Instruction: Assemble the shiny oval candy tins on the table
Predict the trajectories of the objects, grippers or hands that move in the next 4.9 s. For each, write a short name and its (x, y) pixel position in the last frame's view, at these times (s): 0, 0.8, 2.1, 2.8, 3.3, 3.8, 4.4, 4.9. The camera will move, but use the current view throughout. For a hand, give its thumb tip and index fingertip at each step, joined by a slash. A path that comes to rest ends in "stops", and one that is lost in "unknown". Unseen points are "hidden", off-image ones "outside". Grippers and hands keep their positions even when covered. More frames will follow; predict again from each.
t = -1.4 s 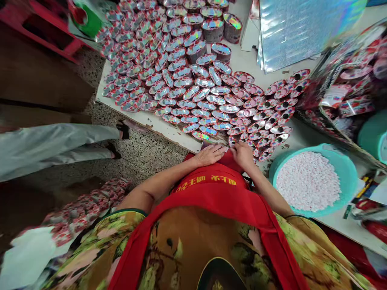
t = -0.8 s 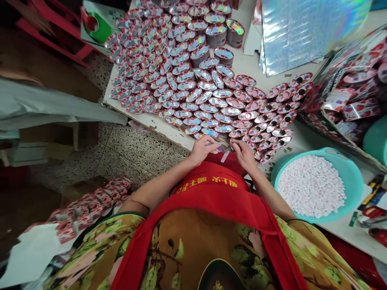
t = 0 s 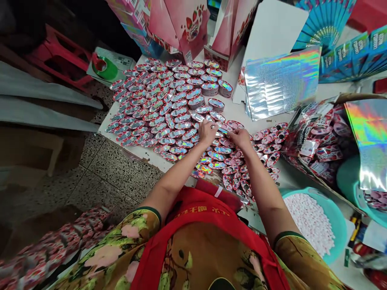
holographic sticker strip: hidden hidden (220, 156) (234, 126) stops
holographic sticker strip: hidden hidden hidden hidden hidden hidden (221, 165) (227, 143)
left hand: (215, 127)/(217, 128) (217, 153)/(216, 154) (216, 152)/(213, 153) (229, 119)/(227, 117) (221, 190)/(222, 189) unknown
right hand: (228, 133)/(230, 138) (223, 163)/(225, 164) (223, 157)/(226, 162) (241, 124)/(247, 127) (227, 193)/(229, 193) (229, 189)/(230, 191) (226, 165)/(227, 169) (233, 145)/(233, 148)

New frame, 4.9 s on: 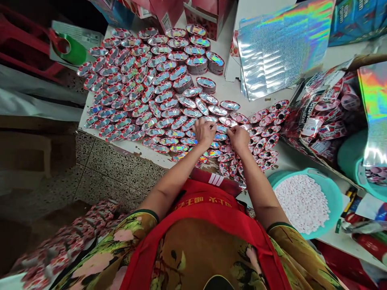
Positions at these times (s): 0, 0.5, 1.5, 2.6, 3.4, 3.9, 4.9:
holographic sticker strip: hidden hidden (220, 173) (227, 122) stops
holographic sticker strip: hidden hidden hidden hidden hidden (226, 170) (239, 118)
left hand: (214, 126)/(214, 128) (219, 153)/(220, 153) (220, 168)/(212, 166) (221, 141)/(220, 142) (225, 195)/(224, 199) (225, 163)/(218, 162) (232, 114)/(230, 110)
right hand: (229, 131)/(229, 133) (229, 165)/(231, 165) (225, 173)/(224, 174) (231, 157)/(233, 158) (235, 180)/(236, 184) (230, 170)/(232, 173) (249, 122)/(253, 120)

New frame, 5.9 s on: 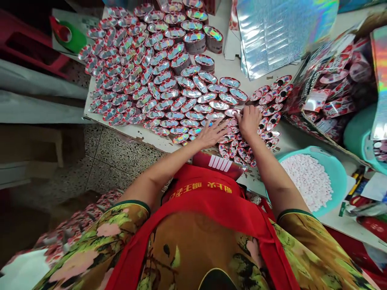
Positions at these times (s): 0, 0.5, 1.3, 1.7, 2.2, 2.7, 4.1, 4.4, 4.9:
holographic sticker strip: hidden hidden hidden (209, 152) (234, 114) stops
holographic sticker strip: hidden hidden hidden hidden hidden hidden (196, 148) (206, 147) (212, 148)
left hand: (224, 135)/(230, 127) (220, 142)/(226, 135) (203, 169)/(204, 171) (205, 148)/(200, 148) (223, 116)/(224, 118) (226, 108)/(224, 108) (196, 156)/(191, 156) (201, 153)/(196, 151) (208, 144)/(204, 144)
right hand: (237, 112)/(242, 113) (236, 135)/(237, 133) (216, 154)/(217, 155) (215, 150)/(215, 154) (241, 120)/(242, 124) (243, 116)/(247, 117) (208, 150)/(207, 145) (213, 141)/(202, 149) (214, 148)/(218, 152)

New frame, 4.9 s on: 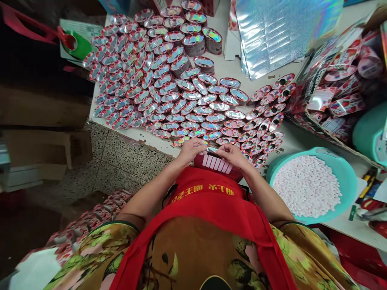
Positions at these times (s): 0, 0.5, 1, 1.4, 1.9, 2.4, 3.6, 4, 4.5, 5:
holographic sticker strip: (212, 150) (234, 125) (234, 124) (231, 122) (231, 122) (231, 122) (231, 122) (231, 122) (231, 122) hidden
holographic sticker strip: hidden hidden hidden hidden hidden (194, 158) (231, 132) (231, 132) (226, 130) hidden
left hand: (208, 146)/(204, 146) (226, 123)/(226, 127) (226, 121)/(225, 123) (220, 124)/(219, 127) (201, 161)/(205, 157) (192, 162)/(188, 163) (223, 129)/(221, 132) (223, 128)/(220, 131) (216, 127)/(215, 125) (245, 101)/(246, 85)
right hand: (215, 150)/(218, 154) (240, 124)/(243, 126) (244, 123)/(248, 120) (225, 142)/(224, 140) (207, 154)/(206, 155) (205, 151)/(205, 150) (238, 134)/(240, 136) (242, 132)/(246, 130) (240, 126)/(243, 120) (237, 131)/(241, 108)

